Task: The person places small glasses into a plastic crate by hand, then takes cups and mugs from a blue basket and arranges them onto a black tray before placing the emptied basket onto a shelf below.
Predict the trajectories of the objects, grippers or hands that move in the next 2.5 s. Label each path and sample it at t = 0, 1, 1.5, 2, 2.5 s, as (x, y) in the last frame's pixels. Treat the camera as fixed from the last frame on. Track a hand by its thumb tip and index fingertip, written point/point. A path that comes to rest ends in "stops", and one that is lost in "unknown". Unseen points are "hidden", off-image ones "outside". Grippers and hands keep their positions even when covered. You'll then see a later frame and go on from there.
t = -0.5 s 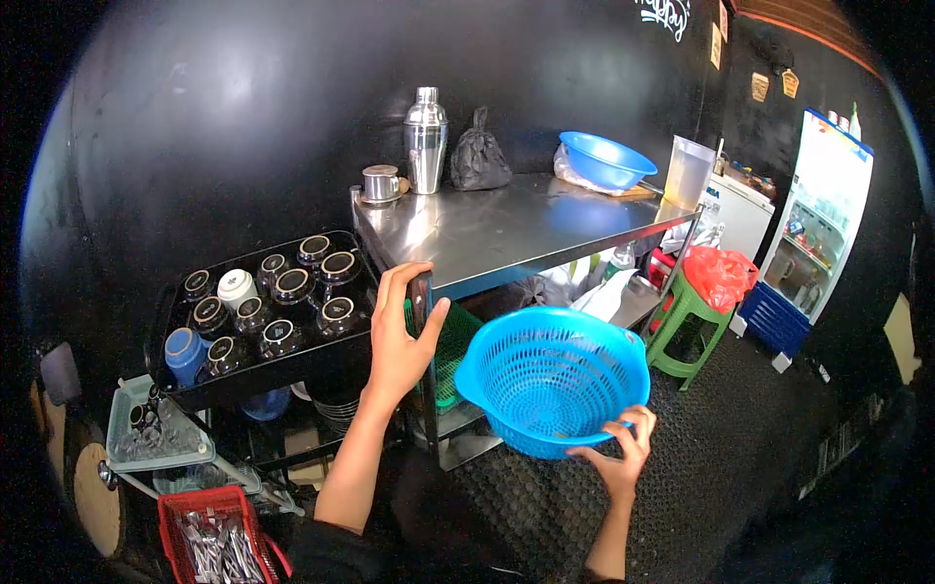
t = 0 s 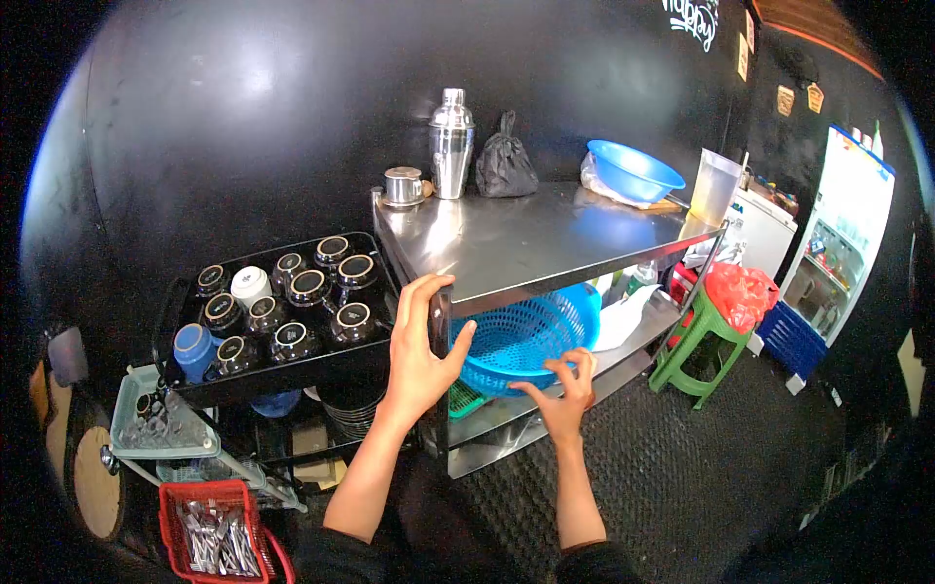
blue perforated plastic basket: (523, 340) (474, 331) hidden hidden hidden
left hand: (470, 326)/(449, 279) (453, 334)/(447, 278) (464, 350)/(451, 297) (429, 331)/(446, 270) (351, 530)/(356, 508)
right hand: (515, 386)/(545, 370) (501, 340)/(522, 301) (480, 304)/(492, 277) (485, 333)/(494, 265) (597, 531)/(596, 501)

